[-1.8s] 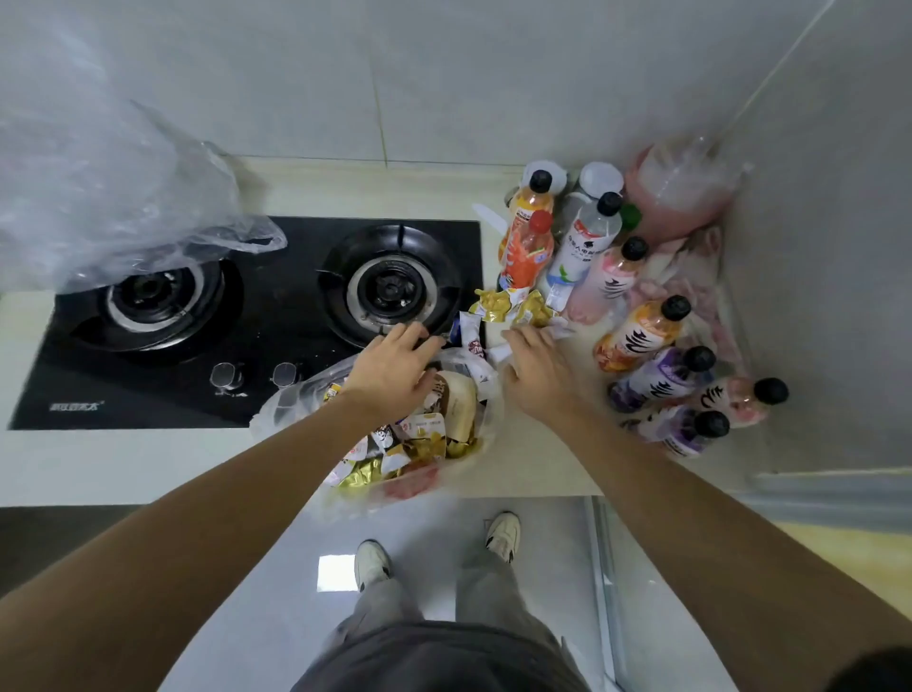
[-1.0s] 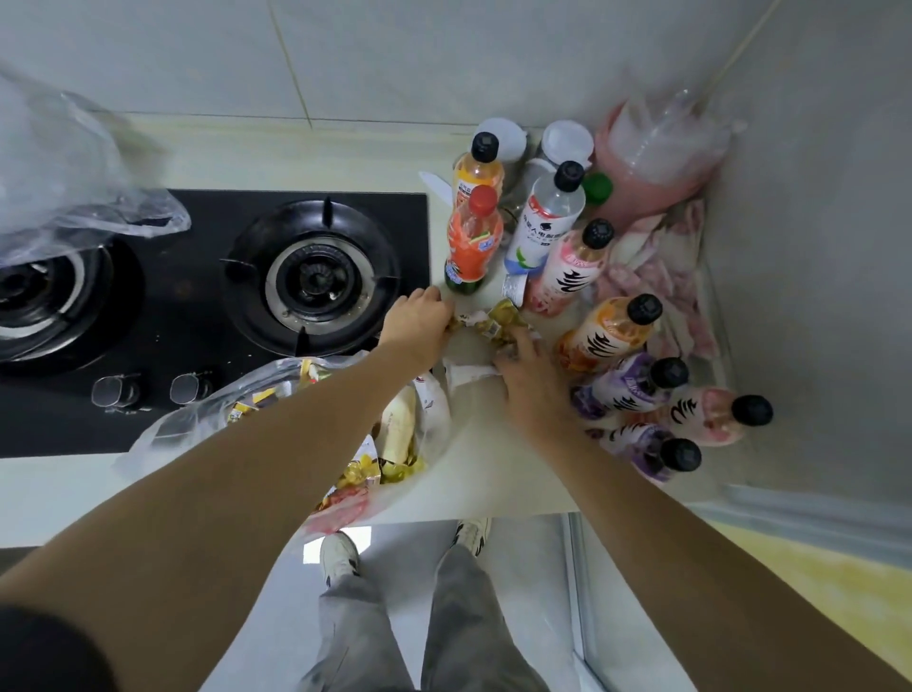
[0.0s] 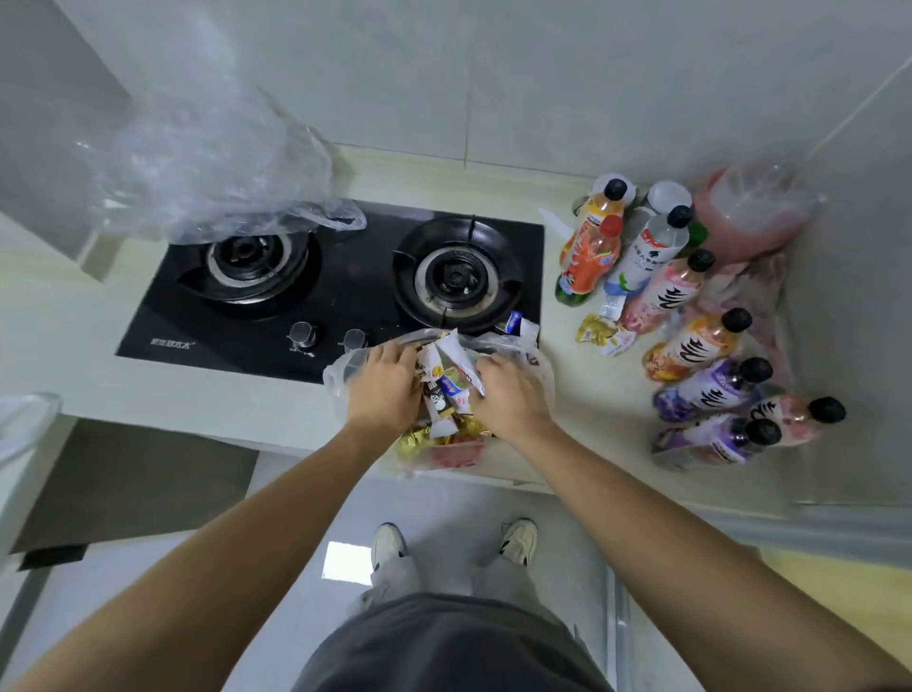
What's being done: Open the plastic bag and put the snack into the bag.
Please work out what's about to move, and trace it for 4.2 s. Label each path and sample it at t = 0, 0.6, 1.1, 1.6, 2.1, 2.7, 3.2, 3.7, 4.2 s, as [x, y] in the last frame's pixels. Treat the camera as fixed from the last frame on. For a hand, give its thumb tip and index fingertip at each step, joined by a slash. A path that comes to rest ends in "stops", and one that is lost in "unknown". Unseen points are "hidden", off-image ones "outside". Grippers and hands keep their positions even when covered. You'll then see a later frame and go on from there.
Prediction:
long white snack packet: [460, 361] [461, 384] [476, 421] [476, 421] [476, 421] [476, 421] hidden hidden hidden
white and brown snack packet: [529, 332] [529, 332] [529, 332] [534, 326] [569, 334] [564, 297] [417, 358] [416, 376] [418, 372]
yellow snack packets: [604, 335] [604, 335] [604, 335] [598, 325] [600, 358] [592, 348] [459, 367] [447, 371] [451, 368]
left hand: [412, 382]/[409, 365] [437, 397]/[418, 372] [489, 362]/[474, 339] [547, 350]/[537, 337] [574, 369]/[571, 333] [558, 333]/[568, 292] [428, 391]/[424, 350] [430, 405]/[425, 364] [431, 406]/[423, 363]
right hand: [479, 386]/[483, 377] [467, 384]/[481, 365] [553, 358]/[558, 351] [599, 374]/[596, 337] [595, 385]/[607, 370] [581, 367]/[597, 353] [446, 384]/[466, 365] [440, 408]/[461, 376] [442, 398]/[466, 370]

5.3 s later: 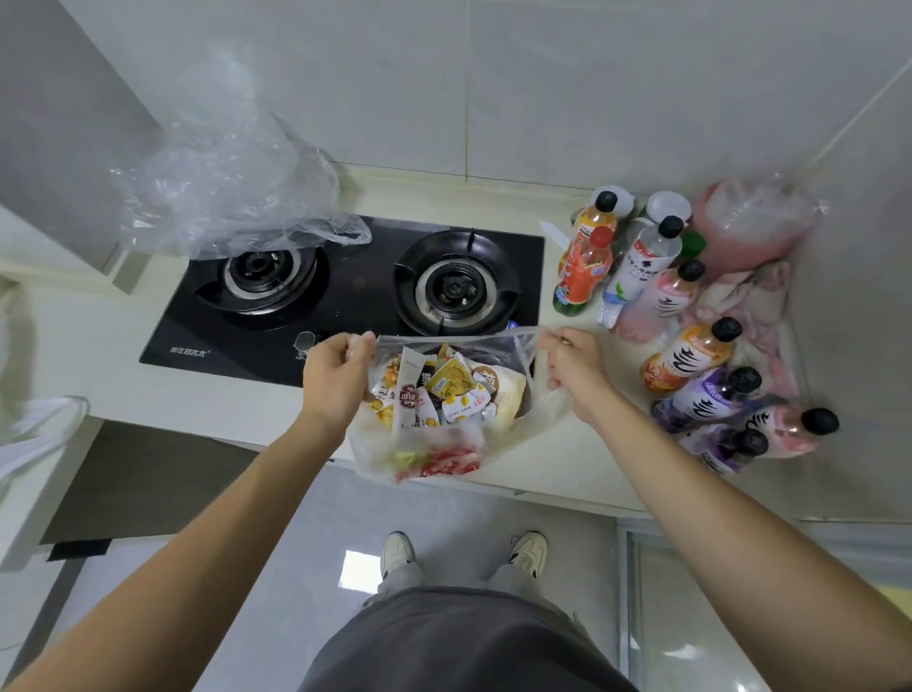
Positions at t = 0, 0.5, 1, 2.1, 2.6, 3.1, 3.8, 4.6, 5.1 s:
translucent plastic bag with red print: [449, 411] [480, 392] [503, 407] [491, 414] [500, 421] stops
small blue snack packet: [512, 327] [512, 327] [512, 327] [512, 327] [512, 327] [512, 327] [531, 329] [542, 331] [533, 334]
left hand: [369, 336]/[364, 370] [446, 206]/[424, 250] [436, 288]/[413, 305] [452, 394]/[432, 379] [450, 449]/[450, 362] [516, 345]/[506, 315] [548, 348]/[537, 345] [546, 339]/[542, 339] [530, 346]/[537, 331]
right hand: [543, 339]/[537, 348] [634, 265]/[631, 303] [638, 325]/[650, 332] [552, 434]/[549, 364] [553, 452]/[559, 355] [574, 334]/[582, 311] [581, 345]/[592, 328] [594, 363]/[593, 334] [609, 357]/[602, 336]

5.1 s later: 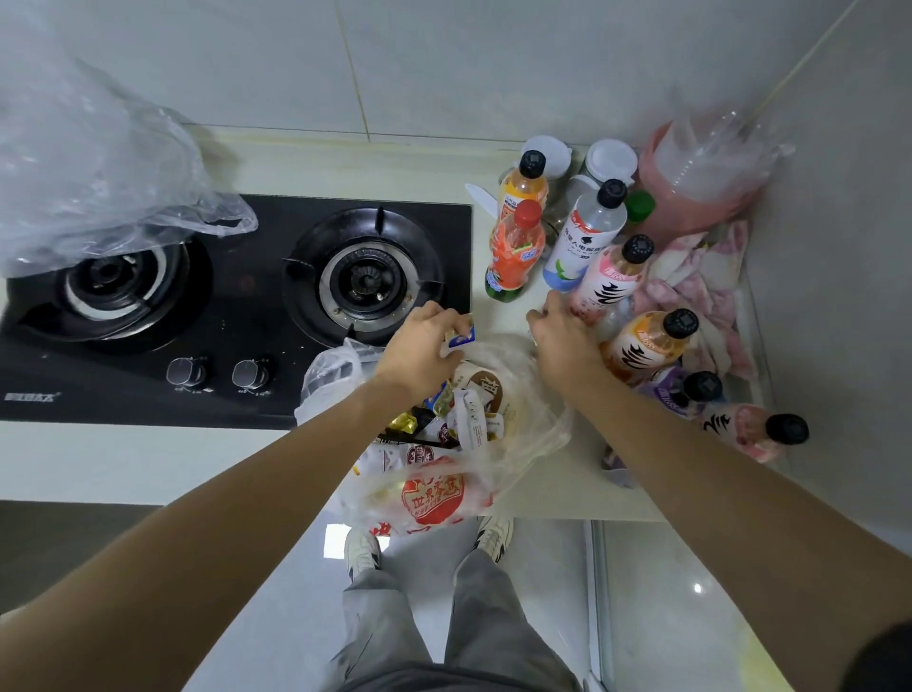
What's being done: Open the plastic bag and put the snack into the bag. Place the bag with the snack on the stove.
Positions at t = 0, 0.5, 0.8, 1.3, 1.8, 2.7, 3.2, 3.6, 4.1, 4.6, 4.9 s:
translucent plastic bag with red print: [435, 442] [435, 442] [435, 442] [434, 433] [365, 392] [226, 37] [290, 133] [298, 140] stops
small blue snack packet: [460, 337] [415, 407] [395, 427] [381, 430] hidden hidden hidden hidden hidden hidden hidden
small white snack packet: [549, 314] [482, 361] [444, 381] [426, 391] hidden hidden hidden hidden hidden hidden hidden
left hand: [456, 353]/[463, 334] [413, 420]/[400, 404] [405, 438]/[390, 410] [332, 400]/[296, 387] outside outside outside outside outside outside outside
right hand: [551, 353]/[542, 327] [467, 353]/[492, 355] [442, 378]/[464, 383] [536, 397]/[564, 385] [483, 104]/[524, 156] outside outside outside outside outside outside

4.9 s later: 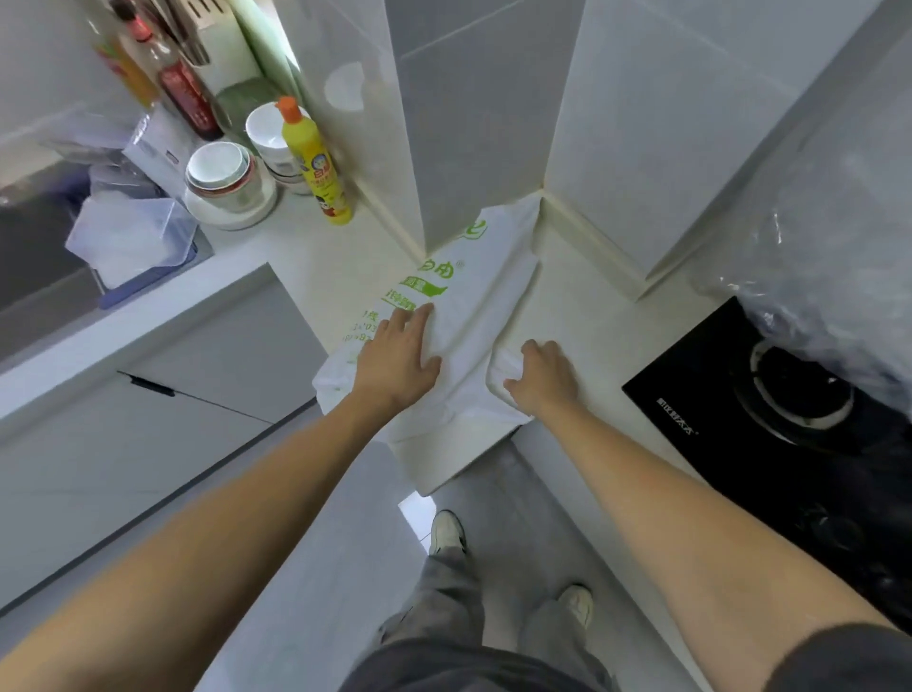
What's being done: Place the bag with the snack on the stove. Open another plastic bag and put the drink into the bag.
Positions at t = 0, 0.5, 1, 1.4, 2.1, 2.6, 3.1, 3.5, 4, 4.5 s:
white plastic bag with green print: [445, 325] [465, 329] [516, 324] [537, 341] [592, 293] [751, 377] outside outside outside outside
left hand: [437, 357]/[426, 307] [386, 351]/[391, 346] [503, 206]/[482, 167] [627, 180]/[583, 148] [541, 104]/[547, 25] outside outside outside outside outside
right hand: [511, 379]/[529, 360] [611, 309]/[606, 312] [675, 233]/[671, 238] [684, 202]/[682, 226] [830, 192]/[826, 211] outside unknown

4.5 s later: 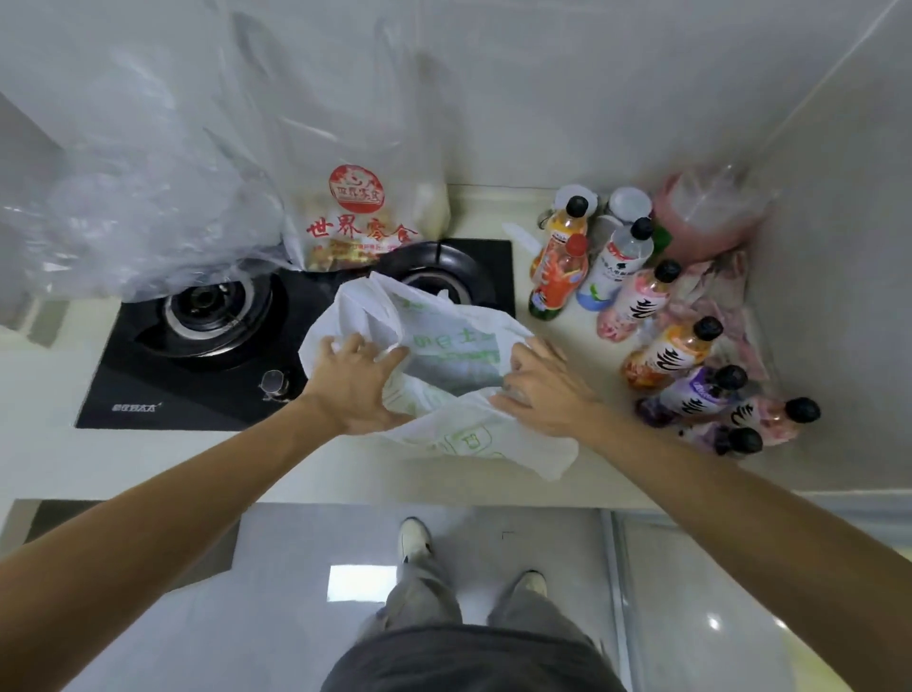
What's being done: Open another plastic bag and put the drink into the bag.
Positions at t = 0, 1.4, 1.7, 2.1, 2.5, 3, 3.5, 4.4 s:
white plastic bag with green print: [445, 374] [522, 431] [518, 441] [498, 410] [492, 423] [499, 441] [509, 410] [514, 442]
left hand: [415, 416]/[401, 350] [440, 453]/[485, 444] [470, 458]/[463, 438] [462, 406]/[419, 409] [432, 436]/[434, 425] [440, 468]/[417, 434] [446, 451]/[473, 370] [468, 506]/[447, 443]
right hand: [494, 394]/[515, 397] [570, 410]/[578, 413] [579, 440]/[598, 415] [599, 424]/[558, 389] [581, 433]/[563, 419] [581, 435]/[570, 413] [564, 439]/[562, 363] [580, 477]/[557, 391]

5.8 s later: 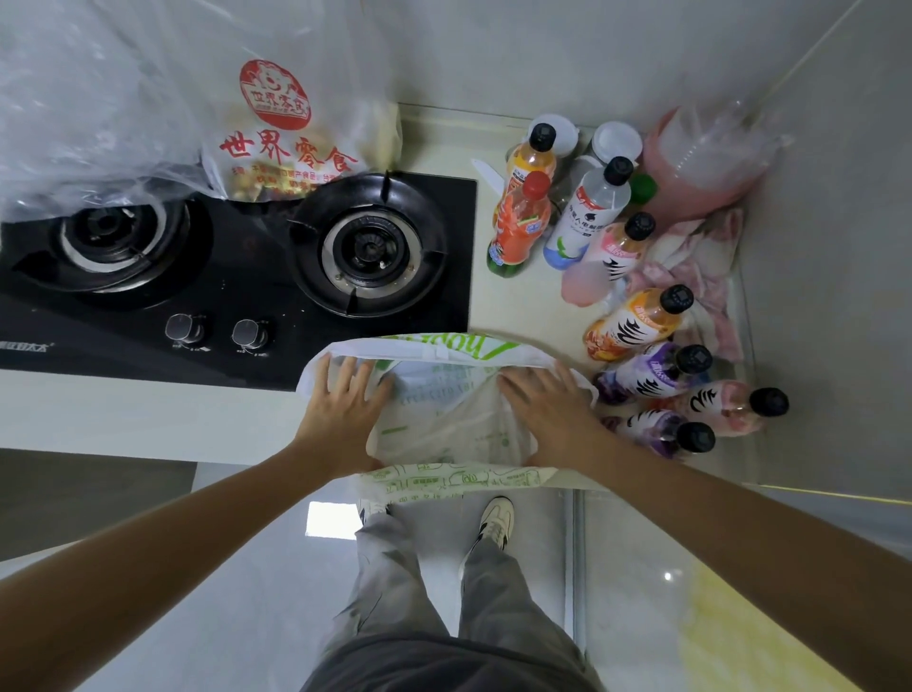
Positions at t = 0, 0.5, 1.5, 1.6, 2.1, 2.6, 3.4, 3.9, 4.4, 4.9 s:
white plastic bag with green print: [449, 414] [466, 384] [493, 420] [513, 430] [546, 426] stops
pink drink bottle with black cap: [606, 261] [606, 261] [606, 261] [606, 261] [608, 268] [604, 255] [493, 344] [530, 300] [542, 293] [571, 313]
orange drink bottle with black cap and white label: [634, 324] [634, 324] [634, 324] [634, 324] [633, 326] [665, 300] [561, 367] [598, 301] [615, 289] [647, 307]
left hand: [378, 471]/[377, 381] [381, 430]/[413, 372] [443, 419]/[443, 365] [469, 394]/[472, 338] [644, 261]/[653, 210] [657, 219]/[641, 198] [525, 321]/[501, 303] [561, 275]/[542, 260] [579, 271]/[568, 253] [666, 310]/[651, 289]
right hand: [525, 468]/[507, 384] [527, 440]/[521, 350] [544, 410]/[545, 361] [561, 389]/[569, 343] [665, 298]/[680, 295] [694, 268]/[718, 271] [568, 345]/[598, 342] [602, 277]/[627, 262] [609, 269]/[628, 246] [679, 314]/[697, 313]

